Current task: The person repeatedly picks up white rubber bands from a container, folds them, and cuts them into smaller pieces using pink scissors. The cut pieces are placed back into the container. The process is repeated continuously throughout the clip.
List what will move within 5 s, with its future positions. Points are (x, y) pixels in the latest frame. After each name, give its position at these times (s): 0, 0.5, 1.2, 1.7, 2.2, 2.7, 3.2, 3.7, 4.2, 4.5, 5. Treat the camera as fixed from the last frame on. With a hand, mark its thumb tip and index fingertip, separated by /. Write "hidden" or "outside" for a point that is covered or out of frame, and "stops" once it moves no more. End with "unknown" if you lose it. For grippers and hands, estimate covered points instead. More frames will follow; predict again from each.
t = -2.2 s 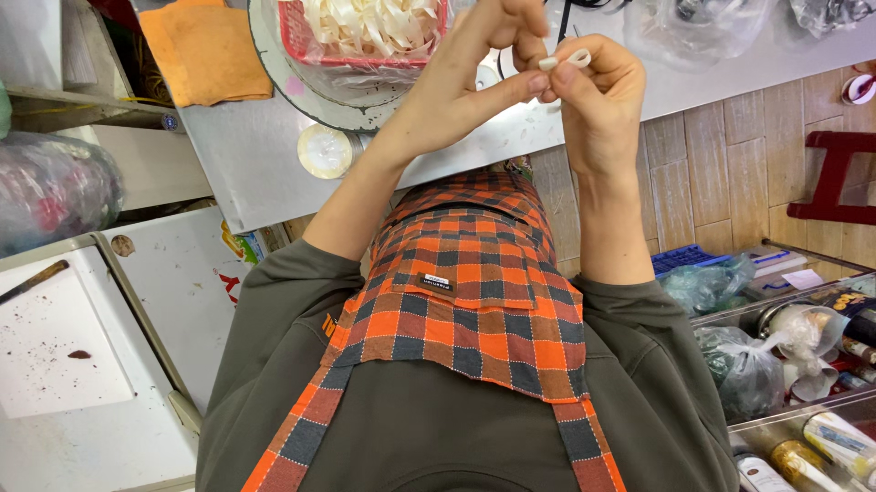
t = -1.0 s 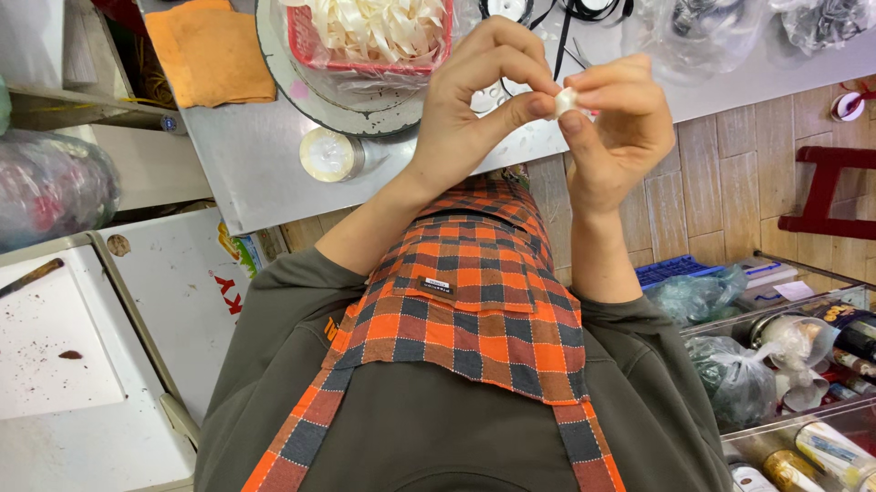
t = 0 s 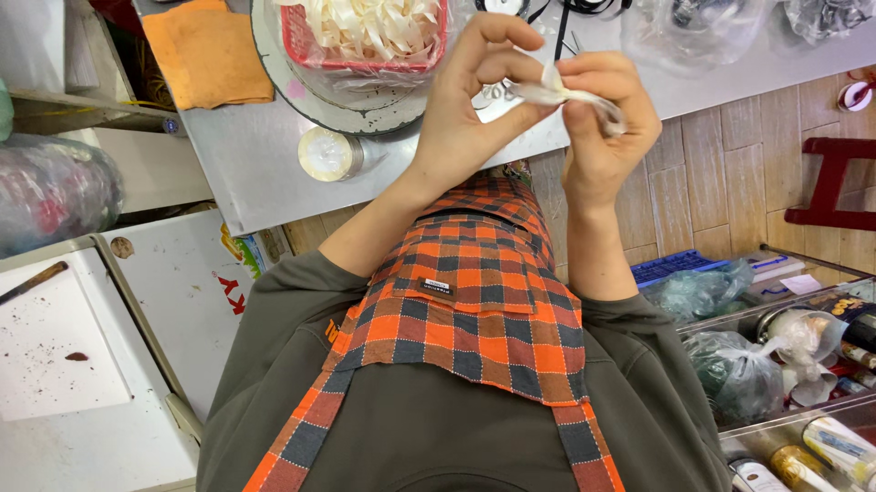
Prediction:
white ribbon bow: (561, 94) (558, 96) (590, 97) (590, 108) (556, 121) (562, 108) (560, 110) (561, 106) (542, 110) (552, 115) (544, 121)
left hand: (555, 107)/(534, 44) (541, 93)/(531, 39) (551, 118)/(547, 58) (546, 114)/(576, 63) (542, 102)/(560, 84) (545, 90)/(537, 68) (542, 93)/(541, 75) (548, 93)/(551, 79) (530, 90)/(529, 75) (546, 93)/(535, 76) (533, 109)/(541, 96)
right hand: (565, 106)/(574, 75) (560, 99)/(564, 94) (588, 103)/(601, 94) (579, 109)/(597, 109) (543, 111)/(567, 114) (567, 136)/(579, 109) (596, 123)/(601, 91) (558, 93)/(574, 91) (548, 102)/(570, 106) (564, 104)/(581, 98) (555, 110)/(574, 106)

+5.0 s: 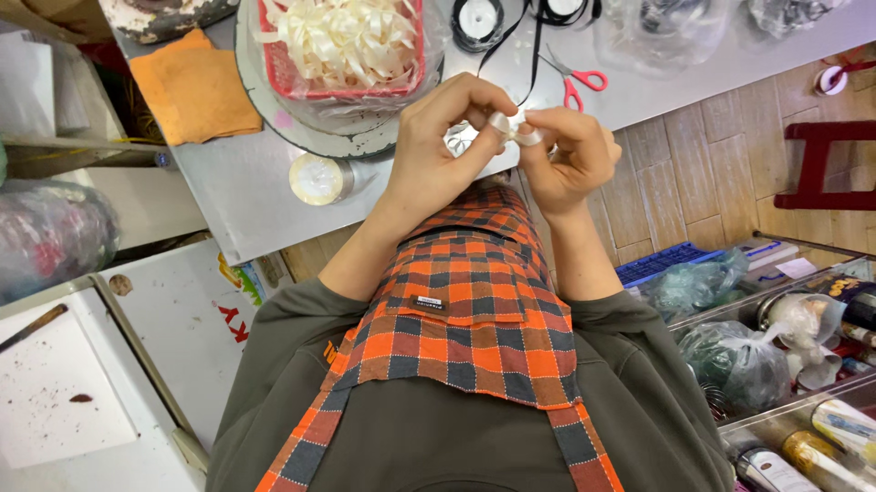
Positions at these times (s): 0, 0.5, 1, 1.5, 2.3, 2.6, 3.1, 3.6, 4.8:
white ribbon bow: (513, 133) (523, 124) (516, 106) (506, 113) (502, 122) (498, 120) (490, 116) (490, 104) (439, 71)
pink-handled scissors: (569, 77) (569, 77) (569, 77) (569, 77) (569, 77) (569, 77) (569, 77) (569, 77) (494, 126)
left hand: (501, 122)/(507, 110) (497, 122)/(504, 92) (485, 101)/(469, 96) (471, 113)/(453, 99) (470, 134)/(442, 116) (471, 137)/(438, 80) (473, 112)/(480, 87) (474, 129)/(471, 83) (452, 119)/(449, 94)
right hand: (524, 121)/(541, 116) (542, 105)/(560, 98) (545, 89)/(586, 80) (536, 92)/(571, 110) (525, 98)/(558, 121) (526, 98)/(561, 123) (497, 124)/(535, 102) (496, 107)/(505, 99) (509, 138)/(511, 118)

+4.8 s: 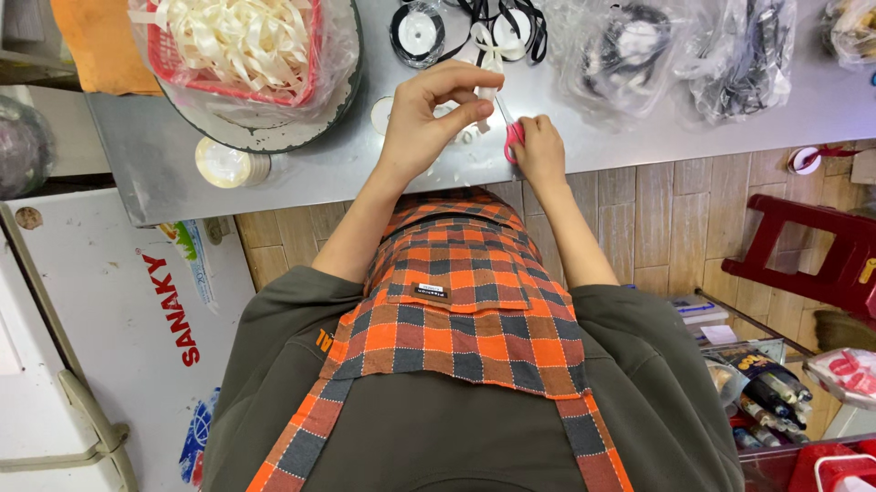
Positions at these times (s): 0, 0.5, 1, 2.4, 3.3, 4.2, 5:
white ribbon bow: (491, 57) (483, 35) (508, 49) (520, 53) (518, 54) (525, 63) (267, 50)
pink-handled scissors: (511, 127) (519, 133) (507, 153) (516, 153) (531, 149) (507, 157) (510, 111)
left hand: (491, 110)/(495, 83) (486, 104)/(492, 66) (497, 126)/(508, 76) (503, 135)/(517, 87) (509, 120)/(518, 81) (507, 141)/(520, 93) (281, 59)/(237, 57)
right hand: (513, 143)/(521, 123) (525, 149)/(517, 127) (526, 186)/(513, 142) (533, 199)/(522, 158) (558, 199)/(535, 145) (528, 206)/(517, 158) (527, 132)/(541, 102)

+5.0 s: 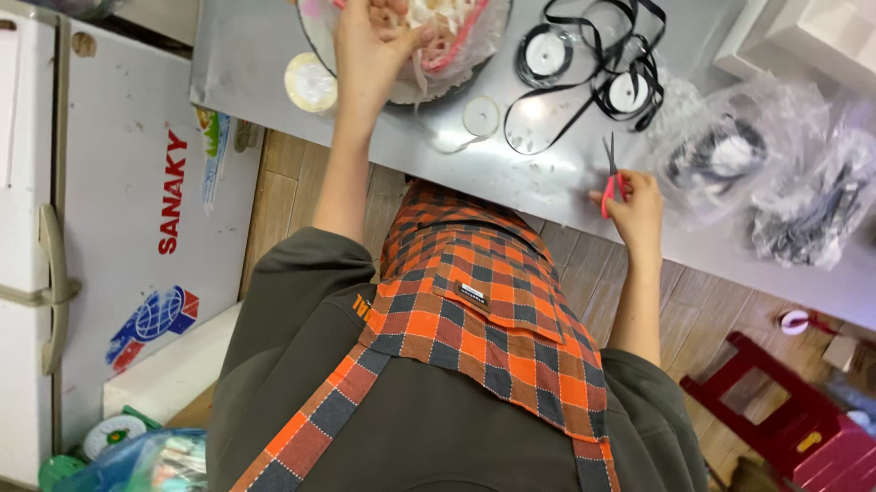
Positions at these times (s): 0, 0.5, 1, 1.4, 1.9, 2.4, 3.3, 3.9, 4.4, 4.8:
pink-handled scissors: (612, 178) (624, 235) stops
white ribbon bow: (452, 145) (547, 150) (598, 148) (595, 184) (679, 211) (637, 199) (646, 211) (629, 210) (636, 210) (639, 208)
left hand: (429, 30)/(393, 9) (574, 131)/(581, 66) (573, 133)/(559, 155) (602, 164)/(576, 173) (609, 204)/(594, 197) (607, 187)/(624, 181) (629, 218)/(648, 206) (614, 216)/(637, 203) (615, 215)/(646, 199) (617, 214)/(644, 211)
right hand: (596, 196)/(621, 174) (548, 168)/(558, 141) (631, 155)/(628, 142) (605, 192)/(598, 176) (778, 239)/(737, 240) (681, 231)/(683, 222) (659, 191)/(650, 189) (629, 199)/(626, 193) (647, 200)/(629, 193) (631, 206)/(632, 197)

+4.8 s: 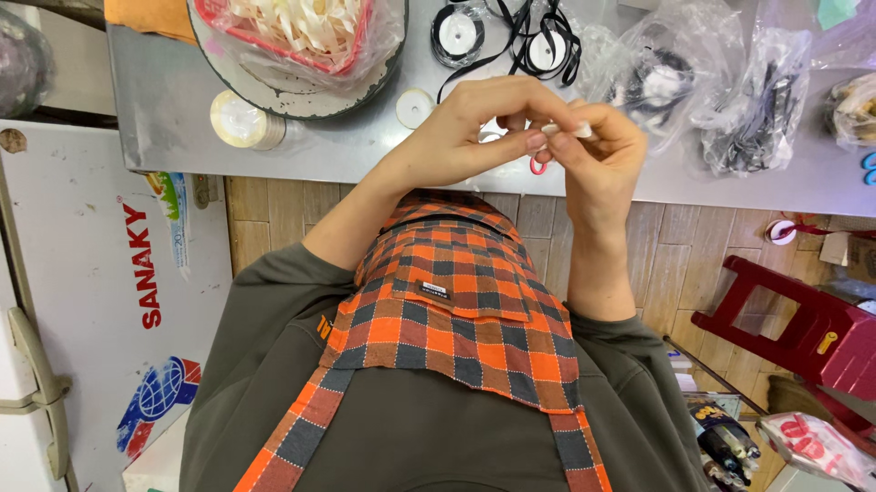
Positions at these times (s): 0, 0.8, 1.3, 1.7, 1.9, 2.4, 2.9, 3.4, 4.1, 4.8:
white ribbon bow: (564, 131) (593, 180) (575, 137) (604, 159) (593, 153) (576, 150) (569, 149) (579, 149) (613, 141) (574, 144)
left hand: (544, 142)/(567, 130) (560, 191)/(553, 149) (522, 108)/(521, 107) (581, 177)/(571, 80) (586, 174)/(574, 85) (565, 161)/(554, 84) (558, 157)/(565, 104) (562, 167)/(563, 95) (561, 154)/(591, 84) (562, 127)/(570, 113)
right hand: (561, 134)/(561, 126) (588, 176)/(623, 171) (625, 168)/(638, 165) (605, 173)/(621, 170) (615, 172)/(633, 169) (587, 190)/(609, 108) (566, 159)/(568, 145) (583, 158)/(586, 146) (626, 150)/(633, 159) (576, 153)/(599, 156)

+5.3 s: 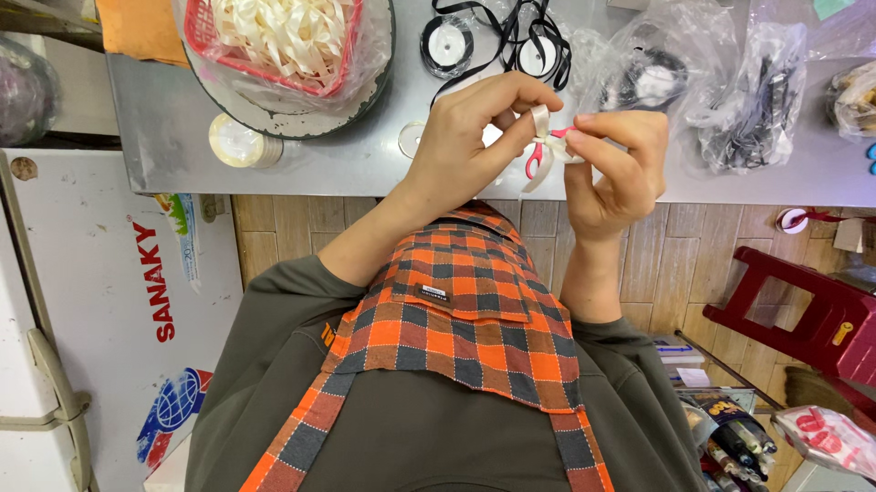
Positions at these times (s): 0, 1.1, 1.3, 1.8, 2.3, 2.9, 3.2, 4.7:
white ribbon bow: (547, 142) (565, 133) (563, 124) (550, 132) (549, 116) (566, 127) (557, 125) (558, 132)
left hand: (532, 116)/(549, 100) (539, 139)/(559, 114) (540, 153)/(565, 130) (520, 117)/(524, 101) (540, 131)/(539, 87) (537, 132)/(552, 92) (525, 115)/(545, 93) (537, 121)/(553, 101)
right hand: (566, 141)/(577, 136) (573, 111)/(560, 104) (555, 117)/(543, 109) (590, 125)/(598, 101) (573, 105)/(585, 93) (591, 106)/(621, 112) (576, 107)/(604, 115) (575, 116)/(618, 133)

